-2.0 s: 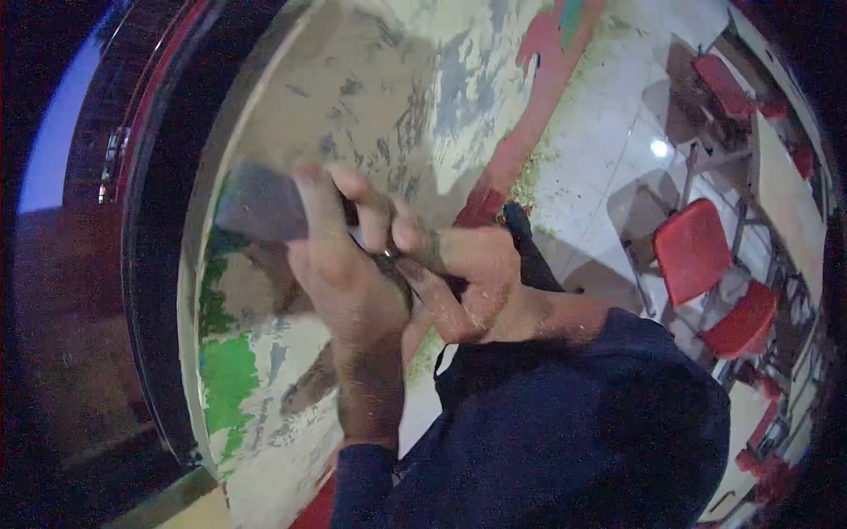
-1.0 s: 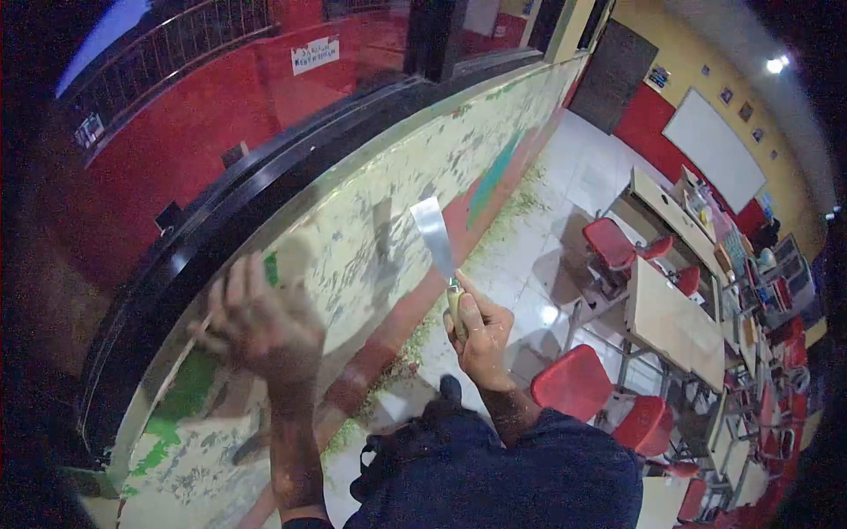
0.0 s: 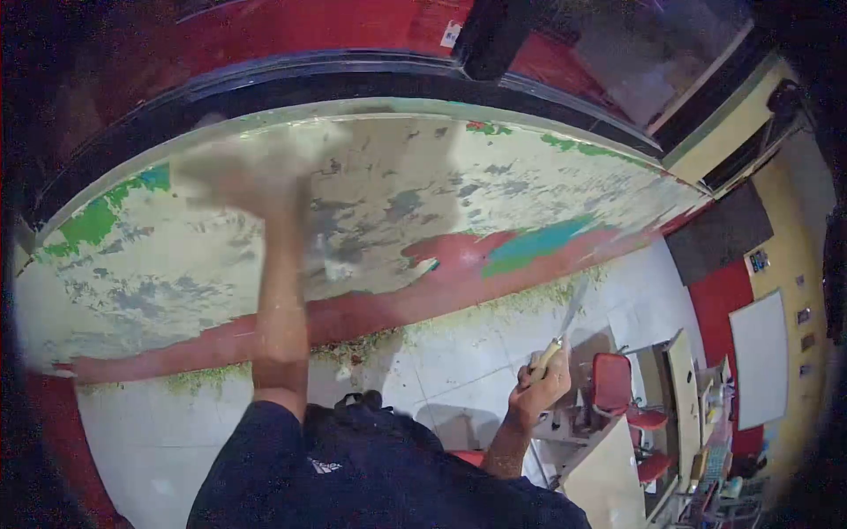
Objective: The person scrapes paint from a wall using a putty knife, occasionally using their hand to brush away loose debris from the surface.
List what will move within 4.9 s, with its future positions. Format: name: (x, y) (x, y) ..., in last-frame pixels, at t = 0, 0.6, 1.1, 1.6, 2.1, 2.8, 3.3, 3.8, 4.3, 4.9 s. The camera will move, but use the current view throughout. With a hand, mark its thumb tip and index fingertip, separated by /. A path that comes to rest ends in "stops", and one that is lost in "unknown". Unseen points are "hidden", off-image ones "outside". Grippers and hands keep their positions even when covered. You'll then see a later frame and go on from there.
putty knife with pale yellow handle: (562, 333) (555, 336) (544, 338) (530, 336) (252, 303) (171, 261) (161, 264) (169, 273) (163, 258) (161, 264)
left hand: (302, 128)/(247, 117) (369, 130)/(291, 115) (470, 195)/(499, 174) (489, 214)/(490, 204) (220, 260)/(254, 251) (156, 213)/(169, 232) (156, 211)/(165, 228) (159, 221)/(169, 233) (155, 206)/(165, 222) (156, 209)/(164, 228)
right hand: (563, 350)/(561, 334) (557, 351)/(555, 335) (547, 358)/(543, 342) (534, 356)/(528, 339) (282, 328)/(278, 317) (185, 301)/(188, 304) (169, 302)/(174, 303) (172, 309)/(179, 314) (169, 299)/(175, 304) (166, 301)/(169, 297)

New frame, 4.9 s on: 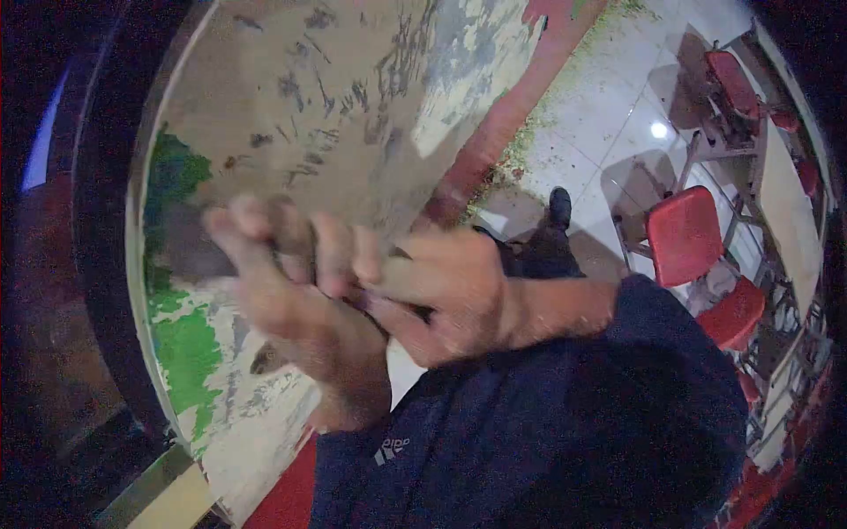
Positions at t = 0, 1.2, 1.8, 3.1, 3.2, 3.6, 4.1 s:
putty knife with pale yellow handle: (315, 271) (353, 242) (348, 233) (357, 253) (359, 251) (345, 252) (321, 229)
left hand: (216, 223)/(260, 222) (251, 178)/(295, 181) (239, 174)/(287, 179) (265, 194)/(303, 197) (264, 201)/(303, 195) (243, 190)/(291, 177) (242, 170)/(300, 180)
right hand: (375, 302)/(375, 292) (396, 282)/(398, 272) (393, 280)/(386, 263) (406, 317)/(394, 276) (408, 310)/(396, 274) (395, 298)/(387, 275) (401, 292)/(389, 266)

